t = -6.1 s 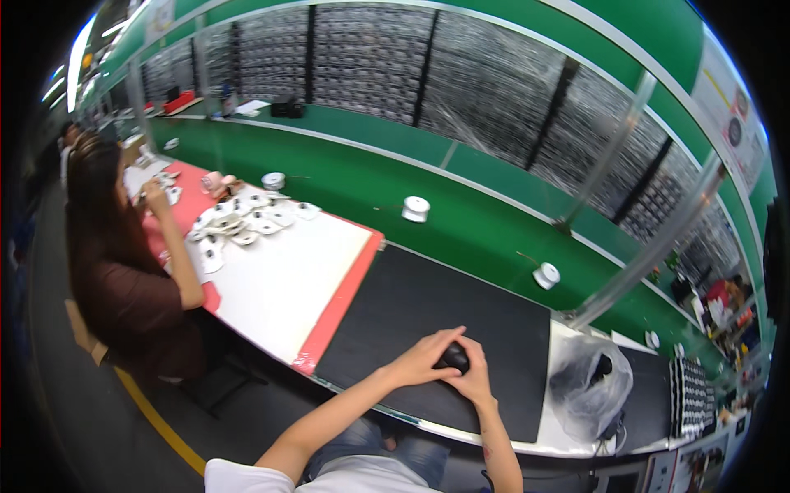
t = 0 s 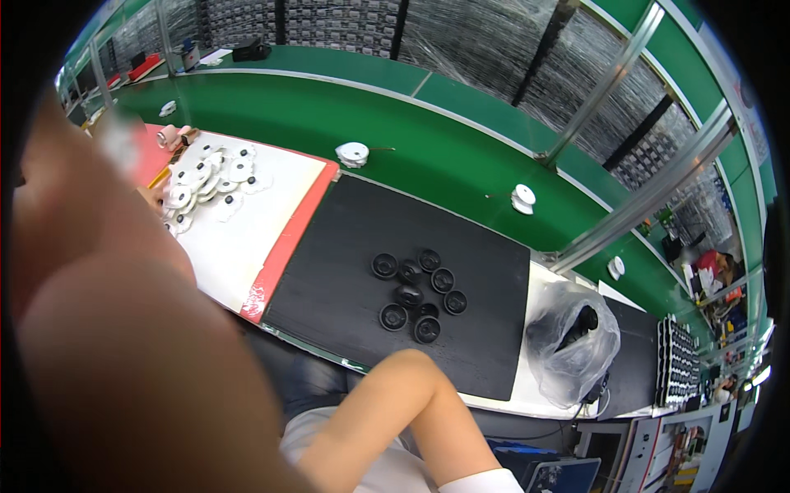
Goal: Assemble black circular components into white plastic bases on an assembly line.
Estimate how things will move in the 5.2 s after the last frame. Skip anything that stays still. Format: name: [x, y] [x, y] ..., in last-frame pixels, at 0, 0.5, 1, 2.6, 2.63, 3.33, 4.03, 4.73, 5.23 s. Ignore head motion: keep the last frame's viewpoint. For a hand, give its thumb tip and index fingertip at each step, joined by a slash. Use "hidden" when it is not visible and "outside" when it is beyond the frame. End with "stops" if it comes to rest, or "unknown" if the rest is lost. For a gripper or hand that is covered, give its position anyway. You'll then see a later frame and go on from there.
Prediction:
pile of white plastic bases: [207, 182] [207, 182] [207, 182] [229, 173] [227, 173] [255, 191] [263, 183] stops
white plastic base: hidden hidden hidden hidden hidden [276, 141] [276, 138] [311, 141] [345, 277]

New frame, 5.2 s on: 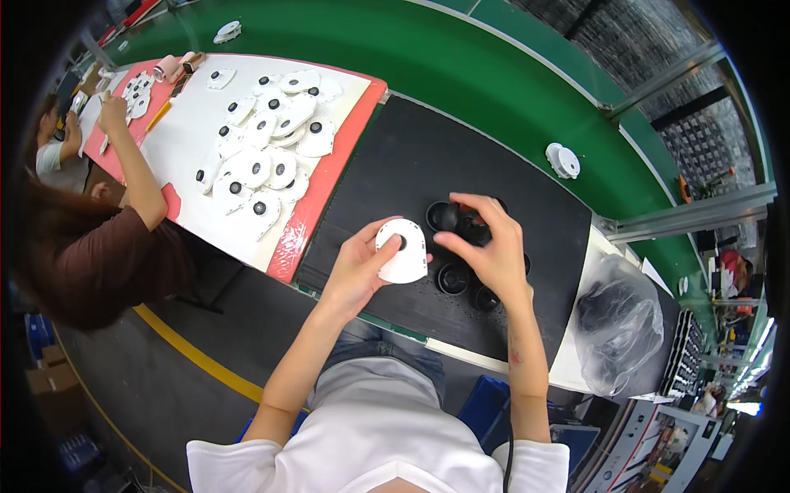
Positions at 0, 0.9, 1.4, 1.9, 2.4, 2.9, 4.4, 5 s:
white plastic base: [402, 250] [426, 300] [400, 320] [386, 301] [392, 276] [391, 267] [392, 262] [355, 168]
black round cap: [443, 217] [439, 281] [420, 291] [401, 280] [402, 255] [398, 242] [402, 249] [357, 159]
left hand: [397, 235]/[410, 226] [402, 273]/[449, 273] [387, 270]/[434, 304] [371, 271]/[429, 295] [384, 286]/[421, 260] [385, 276]/[414, 255] [394, 294]/[404, 245] [366, 179]/[351, 148]
right hand: [442, 239]/[455, 199] [436, 321]/[448, 269] [426, 346]/[420, 298] [407, 350]/[408, 292] [403, 323]/[430, 286] [398, 300]/[420, 255] [393, 289]/[423, 276] [499, 269]/[513, 236]

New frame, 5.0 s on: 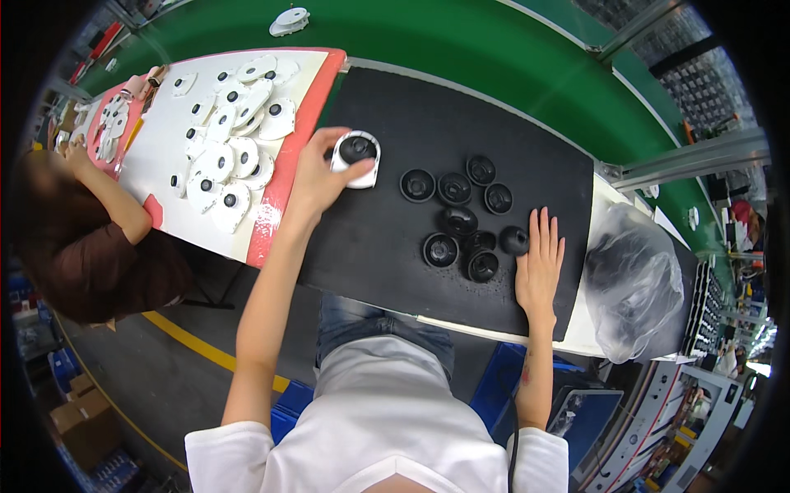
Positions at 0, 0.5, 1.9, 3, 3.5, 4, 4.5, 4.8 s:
white plastic base: [355, 160] [370, 101] stops
black round cap: [357, 150] [370, 94] stops
white plastic base: hidden hidden [402, 294] [385, 369] [404, 342] [399, 329] [399, 311] [389, 306]
black round cap: [513, 240] [513, 240] [448, 289] [407, 361] [422, 323] [418, 313] [418, 300] [405, 292]
left hand: [370, 165]/[347, 132] [372, 102]/[358, 81] [422, 297]/[422, 225] [379, 286]/[442, 322] [397, 320]/[442, 285] [408, 332]/[434, 273] [428, 335]/[423, 254] [410, 306]/[412, 251]
right hand: [525, 248]/[537, 211] [530, 268]/[541, 229] [444, 297]/[462, 254] [432, 389]/[410, 336] [443, 328]/[447, 282] [430, 340]/[436, 283] [423, 320]/[437, 279] [422, 307]/[427, 265]

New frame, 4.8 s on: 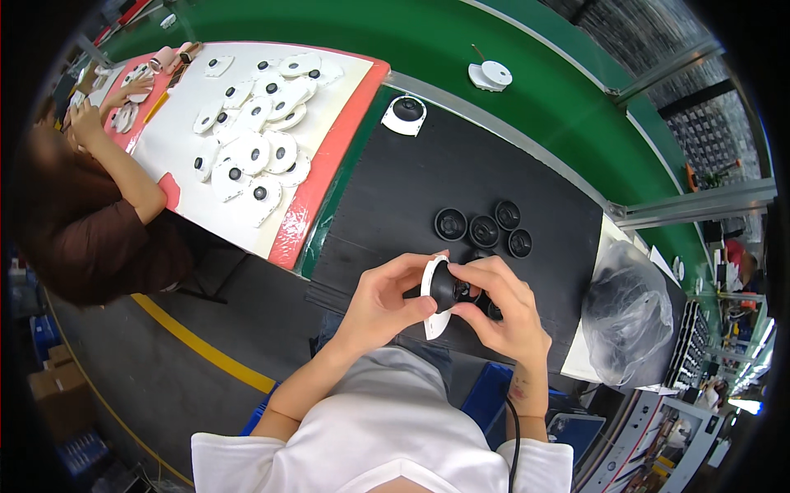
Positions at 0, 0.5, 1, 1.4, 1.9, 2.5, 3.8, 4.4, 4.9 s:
white plastic base: [436, 297] [406, 268] [445, 131] stops
black round cap: [449, 286] [414, 254] [449, 124] stops
white plastic base: [259, 200] [259, 200] [264, 195] [271, 206] [405, 288] [415, 310] [424, 315] [421, 304] [477, 191]
black round cap: [451, 224] [451, 224] [451, 224] [451, 217] [402, 260] [425, 296] [435, 303] [434, 295] [487, 181]
left hand: [436, 307]/[440, 257] [398, 269]/[401, 232] [265, 201]/[257, 181] [276, 215]/[255, 182] [397, 281]/[400, 229] [388, 301]/[429, 252] [417, 329]/[439, 265] [426, 319]/[437, 262] [298, 203]/[279, 179]
right hand: [446, 309]/[456, 270] [419, 309]/[417, 229] [435, 148]/[463, 109] [445, 243]/[447, 200] [403, 293]/[414, 239] [426, 324]/[437, 275] [457, 334]/[459, 286] [433, 330]/[437, 270] [470, 217]/[495, 163]

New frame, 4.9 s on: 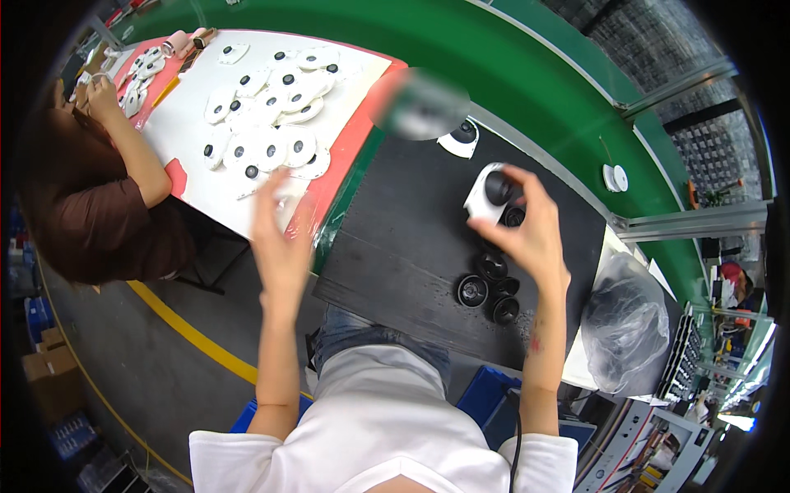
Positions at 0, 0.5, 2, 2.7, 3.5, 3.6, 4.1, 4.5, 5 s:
white plastic base: [488, 196] [490, 150] stops
black round cap: [499, 187] [493, 143] stops
white plastic base: [251, 177] [252, 184] [447, 287] [432, 335] [455, 314] [450, 310] [447, 264] [523, 172] [521, 166]
black round cap: hidden hidden [456, 273] [449, 326] [464, 304] [461, 299] [459, 250] [527, 167] [526, 159]
white plastic base: hidden [270, 157] [270, 157] [270, 157] [270, 157] [270, 157] [270, 157] [265, 157] [332, 205]
left hand: [309, 199]/[291, 174] [250, 184]/[243, 165] [416, 268]/[456, 252] [407, 294]/[459, 294] [443, 319]/[460, 272] [438, 321]/[458, 273] [412, 268]/[414, 228] [256, 181]/[262, 154] [306, 189]/[317, 179]
right hand: [479, 221]/[507, 170] [485, 176]/[507, 145] [446, 302]/[463, 249] [453, 355]/[445, 304] [463, 324]/[475, 289] [459, 318]/[475, 287] [449, 298]/[462, 225] [518, 188]/[536, 152] [517, 236]/[515, 201]

